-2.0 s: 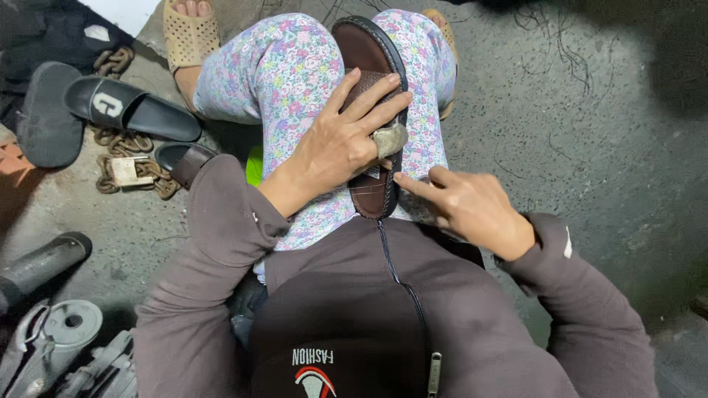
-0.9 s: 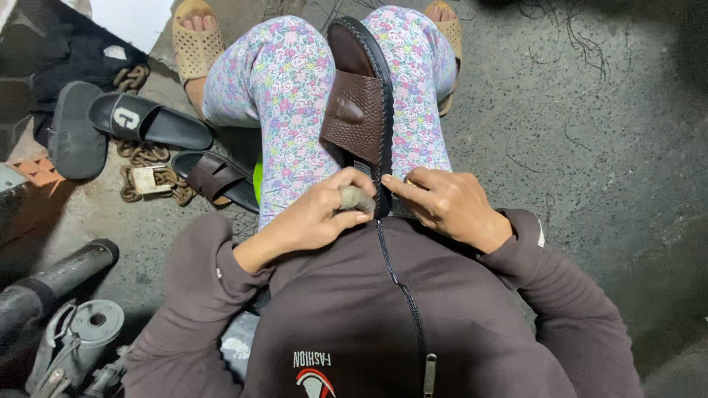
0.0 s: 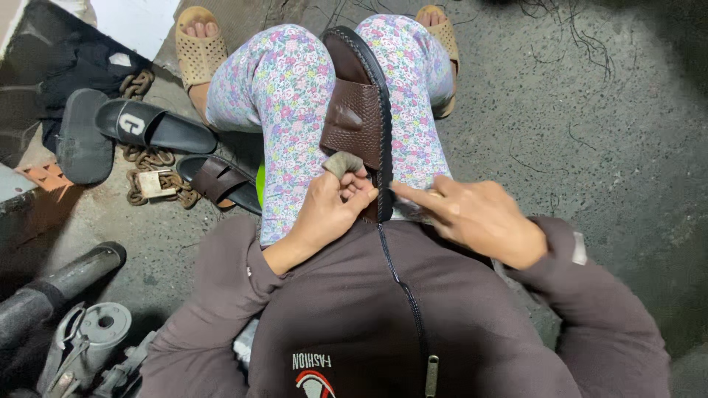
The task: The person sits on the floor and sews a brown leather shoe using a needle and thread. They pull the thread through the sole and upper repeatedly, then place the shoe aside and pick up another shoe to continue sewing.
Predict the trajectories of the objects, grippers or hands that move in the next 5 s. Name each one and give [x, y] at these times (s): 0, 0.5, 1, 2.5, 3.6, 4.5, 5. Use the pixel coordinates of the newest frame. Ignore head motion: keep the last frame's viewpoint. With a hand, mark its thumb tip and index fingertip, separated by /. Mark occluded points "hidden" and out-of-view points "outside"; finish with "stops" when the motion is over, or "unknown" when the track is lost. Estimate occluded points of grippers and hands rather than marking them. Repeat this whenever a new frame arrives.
brown leather slide sandal: [361, 124] [361, 123] [361, 121] [359, 120] [358, 122] [359, 106] [357, 123]
wooden-handled sewing awl: [427, 192] [427, 210] [416, 208] [400, 203] [414, 187] [418, 180] [431, 188]
left hand: [370, 193]/[364, 175] [347, 184]/[355, 176] [378, 199]/[381, 201] [373, 202]/[375, 201] [369, 200]/[374, 198] [399, 139]/[405, 135] [376, 209]/[380, 211]
right hand: [426, 206]/[393, 185] [419, 219]/[406, 205] [403, 213]/[390, 197] [409, 210]/[400, 202] [393, 183]/[392, 181] [388, 193]/[389, 188] [396, 205]/[397, 197]

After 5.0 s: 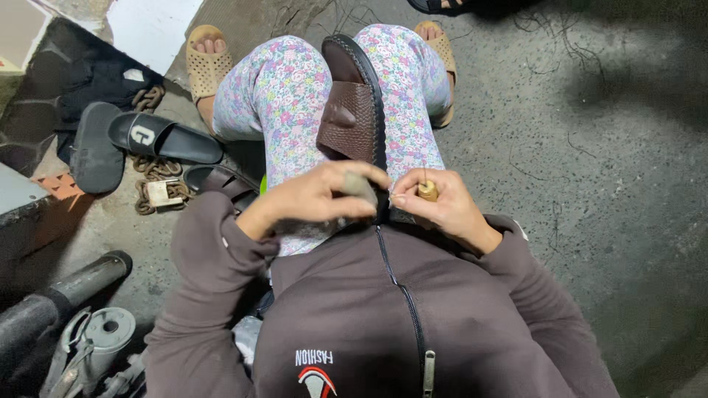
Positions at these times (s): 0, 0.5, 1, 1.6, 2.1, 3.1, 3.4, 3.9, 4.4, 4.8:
wooden-handled sewing awl: [427, 189] [406, 189] [415, 185] [413, 179] [402, 180] [403, 188] [403, 188] [409, 191] [446, 202] [416, 193]
left hand: [373, 206]/[377, 208] [313, 156]/[297, 156] [379, 199]/[361, 173] [383, 193]/[364, 169] [363, 194]/[352, 192] [373, 216]/[382, 210] [362, 186]/[362, 175] [369, 196]/[360, 185] [368, 183]/[361, 173] [368, 187]/[362, 178]
right hand: [394, 205]/[394, 197] [409, 195]/[383, 176] [415, 196]/[388, 179] [416, 190]/[388, 177] [407, 187]/[386, 183] [406, 195]/[384, 187] [404, 194]/[383, 184] [406, 200]/[380, 184] [443, 215]/[410, 193] [420, 200]/[402, 186]

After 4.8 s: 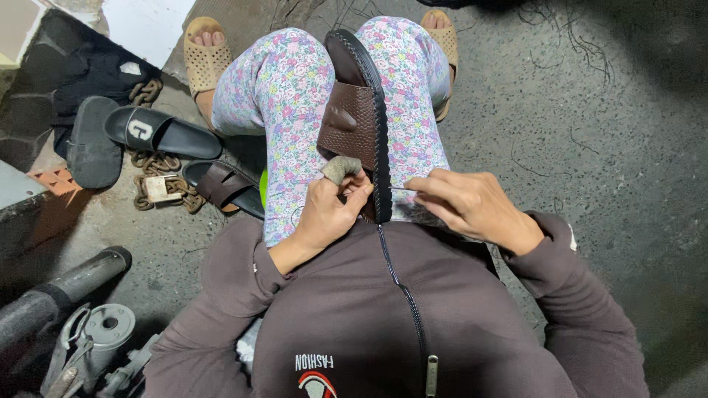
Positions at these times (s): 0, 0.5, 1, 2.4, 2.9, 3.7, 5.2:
brown leather slide sandal: [357, 125] [358, 124] [354, 124] [356, 120] [349, 122] [337, 123] [334, 119]
wooden-handled sewing awl: [418, 191] [426, 196] [396, 189] [408, 189] [386, 184] [380, 175] [366, 172]
left hand: [369, 186]/[363, 176] [365, 192]/[360, 187] [369, 193]/[368, 195] [361, 179]/[361, 176] [169, 72]/[170, 68] [346, 211]/[314, 204] [356, 219]/[321, 210]
right hand: [422, 199]/[404, 185] [416, 200]/[407, 193] [381, 197]/[371, 179] [380, 204]/[384, 169] [356, 204]/[364, 171] [379, 183]/[355, 158] [372, 180]/[349, 169]

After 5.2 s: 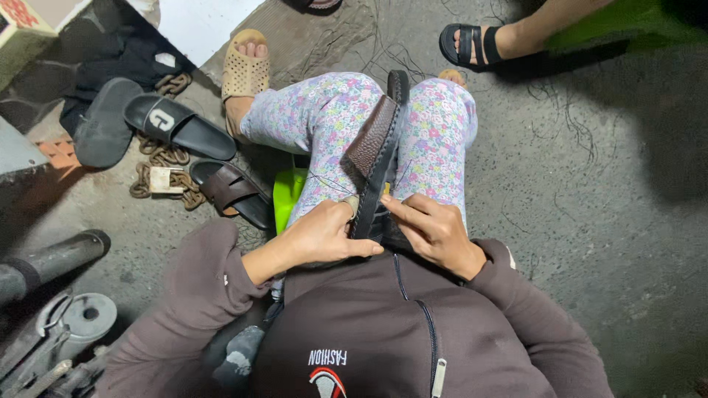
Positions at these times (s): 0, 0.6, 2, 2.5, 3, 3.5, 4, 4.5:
brown leather slide sandal: [377, 155] [379, 153] [392, 175] [389, 173] stops
wooden-handled sewing awl: [396, 208] [392, 207] [406, 228] [405, 228] [403, 225] [403, 225] [400, 227] [420, 230]
left hand: [383, 250]/[348, 235] [386, 249]/[355, 226] [336, 224]/[342, 224] [379, 243]/[393, 244] [357, 216]/[361, 200] [368, 231]/[361, 236] [371, 251]/[365, 257] [378, 248]/[362, 251]
right hand: [400, 216]/[383, 202] [388, 210]/[380, 202] [404, 234]/[399, 224] [403, 230]/[396, 220] [403, 231]/[395, 222] [399, 231]/[394, 220] [405, 235]/[397, 226] [433, 234]/[405, 223]

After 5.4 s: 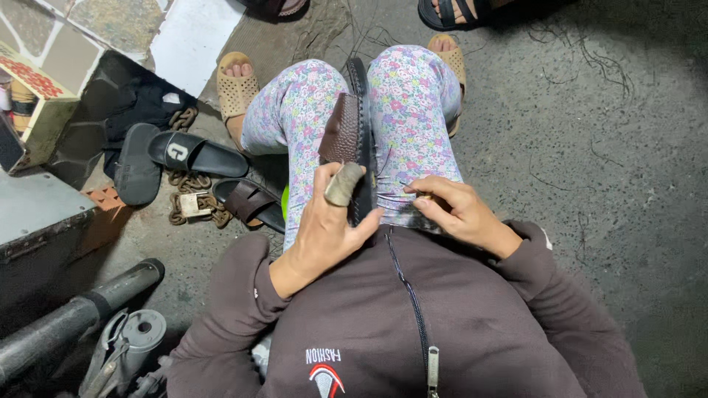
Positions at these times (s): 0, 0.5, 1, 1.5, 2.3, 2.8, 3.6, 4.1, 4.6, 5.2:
brown leather slide sandal: [352, 144] [345, 151] [345, 149] [346, 149] [345, 149] [349, 154] [357, 150] [369, 143] [363, 157] [372, 152]
wooden-handled sewing awl: [423, 198] [417, 190] [417, 189] [399, 193] [396, 202] [495, 200] [442, 193] [469, 188] [577, 152] [403, 202]
left hand: [378, 211]/[364, 169] [355, 197]/[348, 167] [354, 193]/[345, 162] [356, 193]/[346, 164] [356, 201]/[344, 162] [385, 213]/[357, 144] [396, 214]/[348, 143] [401, 211]/[370, 141] [394, 197]/[368, 137] [376, 161]/[373, 128]
right hand: [416, 201]/[406, 188] [404, 189]/[397, 182] [402, 189]/[397, 182] [382, 194]/[375, 187] [414, 214]/[409, 205] [460, 198]/[462, 187] [414, 204]/[417, 209] [441, 195]/[453, 207] [543, 136]/[539, 151] [374, 224]/[391, 155]

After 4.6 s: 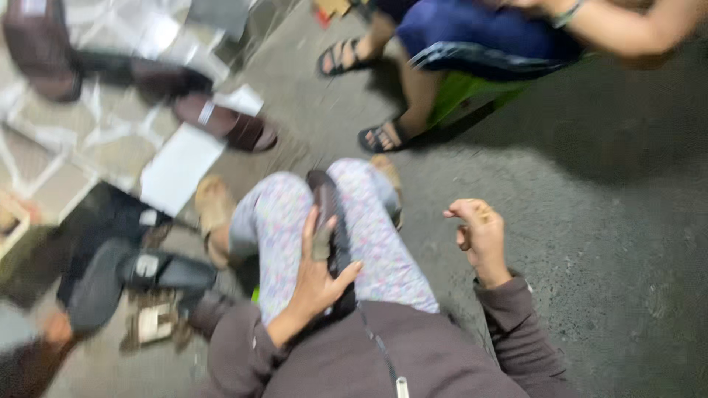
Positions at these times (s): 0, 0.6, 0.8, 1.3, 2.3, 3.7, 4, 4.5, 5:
brown leather slide sandal: [332, 234] [338, 231] [344, 221] [349, 205] [308, 126] [269, 132] [268, 134] [263, 128] [235, 131]
wooden-handled sewing awl: [482, 218] [367, 271] [391, 255] [412, 234] [375, 163] [340, 154] [339, 155] [334, 169] [331, 169]
left hand: [360, 265]/[335, 218] [342, 238]/[337, 212] [350, 235]/[354, 211] [313, 202]/[308, 184] [290, 155]/[272, 130] [278, 159]/[238, 137] [275, 163]/[234, 142] [255, 155]/[244, 142] [234, 153]/[233, 142]
right hand: [458, 210]/[458, 220] [346, 292]/[353, 235] [360, 270]/[368, 225] [385, 246]/[395, 199] [346, 178]/[351, 130] [309, 175]/[306, 126] [309, 178]/[304, 129] [307, 185]/[310, 135] [305, 178]/[300, 147]

